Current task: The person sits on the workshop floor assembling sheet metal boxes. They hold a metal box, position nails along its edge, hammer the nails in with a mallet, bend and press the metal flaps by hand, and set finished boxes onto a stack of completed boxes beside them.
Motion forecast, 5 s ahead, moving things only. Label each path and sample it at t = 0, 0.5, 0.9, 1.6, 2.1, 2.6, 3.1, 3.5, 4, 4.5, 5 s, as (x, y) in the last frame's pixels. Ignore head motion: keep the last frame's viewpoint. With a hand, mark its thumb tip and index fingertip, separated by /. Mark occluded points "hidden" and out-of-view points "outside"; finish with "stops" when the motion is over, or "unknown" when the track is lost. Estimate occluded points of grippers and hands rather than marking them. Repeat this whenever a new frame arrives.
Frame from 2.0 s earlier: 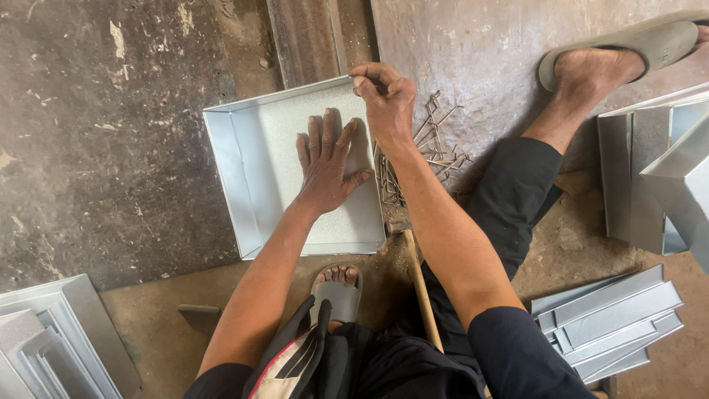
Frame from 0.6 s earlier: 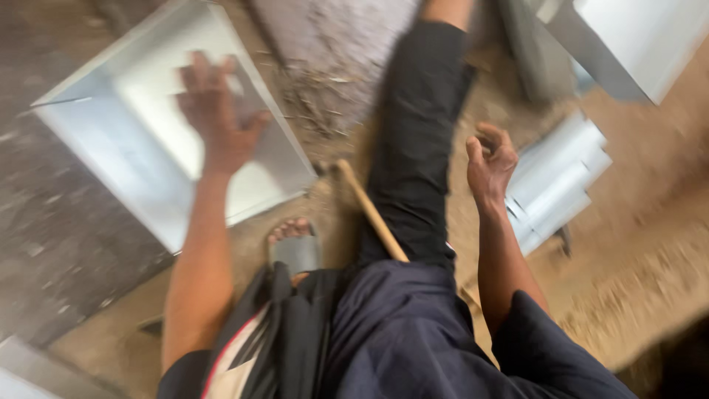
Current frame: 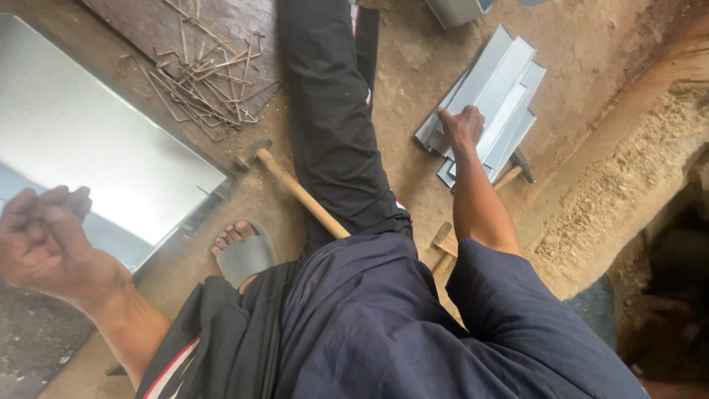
square sheet metal box: (83, 150) (83, 150) (83, 150) (83, 150) (86, 157) (82, 158) (80, 158) (77, 158) (66, 156) (83, 170) (70, 159)
sheet metal side panel: (491, 98) (530, 79) (208, 145) (180, 78) (156, 80) (143, 86) (133, 81) (124, 98) (112, 97) (136, 114) (107, 97)
left hand: (57, 212)/(35, 194) (112, 166)/(76, 151) (223, 148)/(206, 131) (91, 58)/(46, 12) (48, 33)/outside (60, 36)/outside (41, 26)/outside (13, 14)/outside (125, 154)/(92, 141) (179, 170)/(124, 134) (195, 178)/(112, 131)
right hand: (440, 99)/(460, 110) (526, 92)/(530, 89) (298, 169)/(283, 140) (239, 181)/(211, 111) (213, 154)/(182, 96) (205, 164)/(174, 110) (196, 161)/(173, 103) (167, 160)/(147, 114) (139, 141)/(134, 115) (155, 126)/(166, 131) (159, 131)/(156, 120)

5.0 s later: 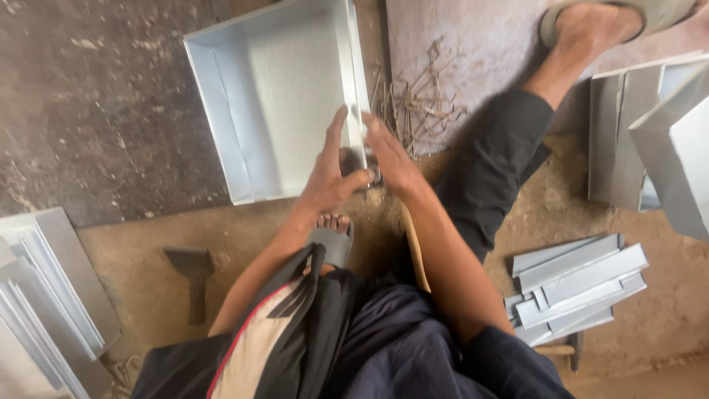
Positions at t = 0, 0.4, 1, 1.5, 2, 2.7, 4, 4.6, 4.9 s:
square sheet metal box: (281, 100) (284, 120) (285, 127) (283, 127) (278, 126) (276, 127) (293, 117) stops
sheet metal side panel: (354, 89) (358, 121) (356, 130) (356, 130) (358, 136) (357, 133) (361, 127) (359, 133) (357, 138)
wooden-handled hammer: (414, 246) hidden hidden hidden hidden hidden (419, 16) outside (399, 1)
left hand: (368, 178)/(340, 109) (367, 168)/(341, 119) (370, 162)/(339, 114) (367, 163)/(339, 113) (350, 165)/(367, 155) (363, 166)/(356, 170) (356, 67)/(343, 38) (346, 69)/(338, 36) (346, 70)/(338, 43)
right hand: (373, 133)/(364, 121) (374, 192)/(376, 188) (370, 197)/(374, 193) (369, 188)/(382, 178) (367, 191)/(372, 185) (367, 193)/(370, 183) (384, 63)/(392, 54) (338, 37)/(341, 29) (344, 38)/(343, 31)

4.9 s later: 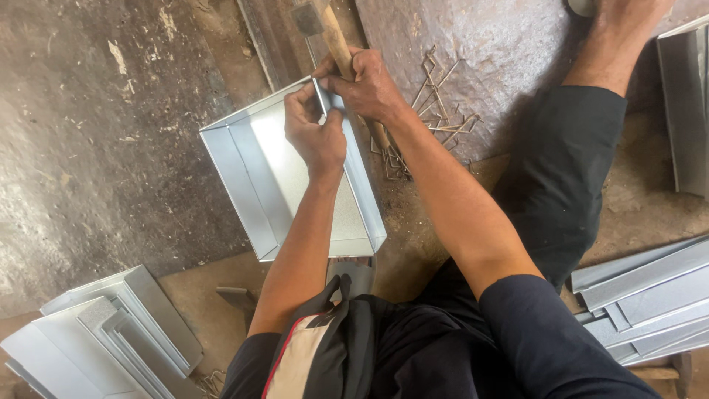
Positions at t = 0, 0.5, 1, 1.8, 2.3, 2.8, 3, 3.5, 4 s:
square sheet metal box: (292, 172) (285, 165) (284, 160) (281, 176) (283, 164) stops
sheet metal side panel: (358, 175) (358, 160) (360, 151) (364, 167) (352, 134) (352, 134) (352, 128) (352, 136) (358, 147)
wooden-handled hammer: (341, 58) (405, 157) (435, 222) (425, 247) (442, 263) (415, 293) (415, 293) hidden hidden
wide dark steel chisel: (238, 300) (238, 300) (238, 300) (238, 300) (238, 300) (238, 300) (229, 304) (216, 291) (327, 202)
left hand: (333, 110)/(318, 87) (336, 92)/(334, 94) (333, 88)/(325, 70) (385, 204)/(363, 148) (352, 196)/(334, 157) (263, 294)/(227, 287) (256, 286)/(221, 289) (224, 270)/(220, 248) (362, 195)/(340, 158)
right hand: (323, 81)/(320, 75) (403, 158)/(405, 136) (431, 206)/(434, 180) (420, 238)/(417, 213) (433, 248)/(438, 218) (400, 204)/(409, 170) (372, 204)/(381, 166) (369, 216)/(379, 173) (367, 221)/(374, 179)

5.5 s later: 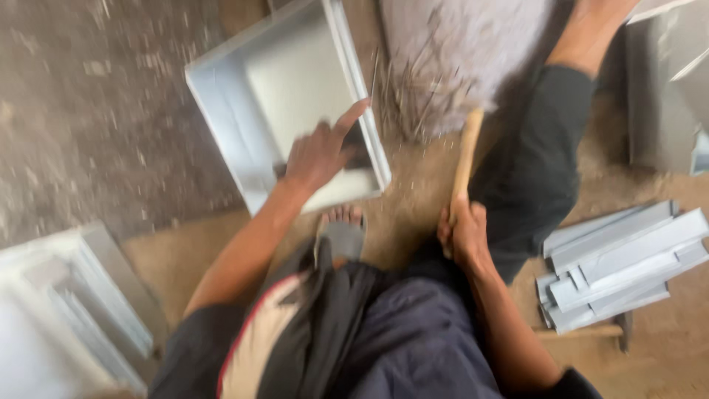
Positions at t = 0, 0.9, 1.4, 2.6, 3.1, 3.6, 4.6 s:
square sheet metal box: (288, 105) (295, 111) (294, 118) (597, 94) outside outside hidden
wooden-handled hammer: (465, 166) (489, 77) (442, 174) (414, 201) stops
wide dark steel chisel: (338, 153) (319, 74) (313, 70) hidden hidden hidden (248, 251)
left hand: (356, 148)/(354, 94) (333, 68)/(340, 25) (333, 65)/outside (234, 137)/(223, 124) (316, 127)/(310, 118) (306, 134)/(301, 126) (59, 259)/(29, 266)
right hand: (458, 192)/(446, 219) (459, 114)/(444, 135) (431, 196)/(433, 220) (565, 195)/(591, 185) outside outside (473, 149)/(476, 149)

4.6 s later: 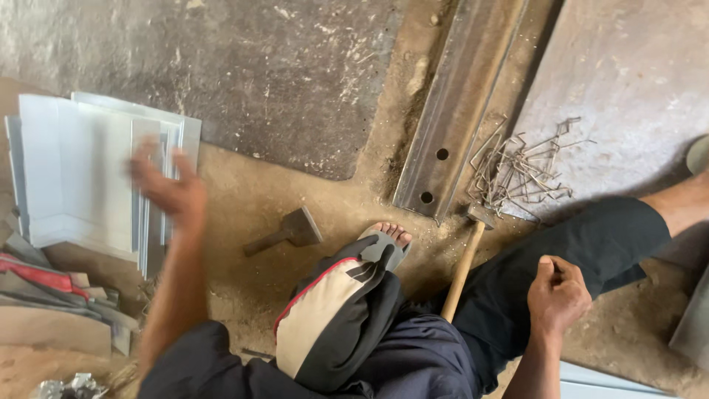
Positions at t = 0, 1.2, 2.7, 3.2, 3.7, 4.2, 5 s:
U-shaped folded metal sheet: (89, 177) (235, 84) (425, 116) (425, 116) (425, 116) (425, 116) (431, 142)
bent wire pin: hidden hidden (545, 242) (526, 235) (521, 275) (520, 267) (557, 110)
left hand: (175, 145)/(151, 136) (249, 152)/(233, 150) (485, 196)/(488, 177) (493, 216)/(491, 205) (470, 261)/(465, 259) (511, 164)/(502, 171) (492, 118)/(488, 116)
right hand: (548, 260)/(549, 262) (537, 244)/(540, 243) (536, 235)/(537, 234) (573, 269)/(557, 260) (582, 281)/(562, 289) (567, 287)/(553, 283) (617, 113)/(593, 113)

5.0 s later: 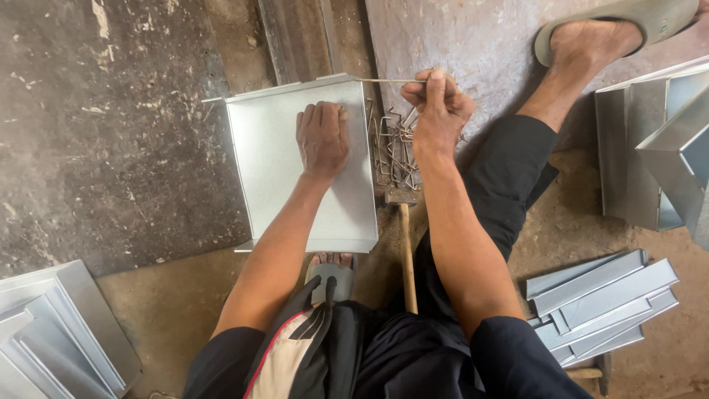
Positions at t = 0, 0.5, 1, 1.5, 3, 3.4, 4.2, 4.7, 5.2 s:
U-shaped folded metal sheet: (299, 166) (301, 164) (300, 166) (300, 166) (296, 160) (296, 161) (296, 155) stops
bent wire pin: (390, 81) (382, 75) (352, 76) hidden hidden hidden hidden hidden hidden
sheet metal side panel: (615, 295) (615, 295) (615, 295) (615, 295) (615, 295) (615, 295) (615, 295) (618, 305) (676, 302)
left hand: (345, 112)/(340, 112) (345, 109)/(340, 111) (344, 108)/(339, 110) (342, 106)/(339, 105) (343, 223)/(347, 217) (345, 224)/(347, 218) (336, 238)/(350, 228) (322, 224)/(324, 213) (356, 208)/(359, 193)
right hand: (439, 61)/(421, 69) (424, 55)/(407, 65) (364, 64)/(353, 73) (366, 103)/(363, 87) (392, 211)/(390, 212) (391, 209)/(390, 210) (520, 242)/(527, 235) (561, 272)/(578, 301) (652, 316)/(631, 325)

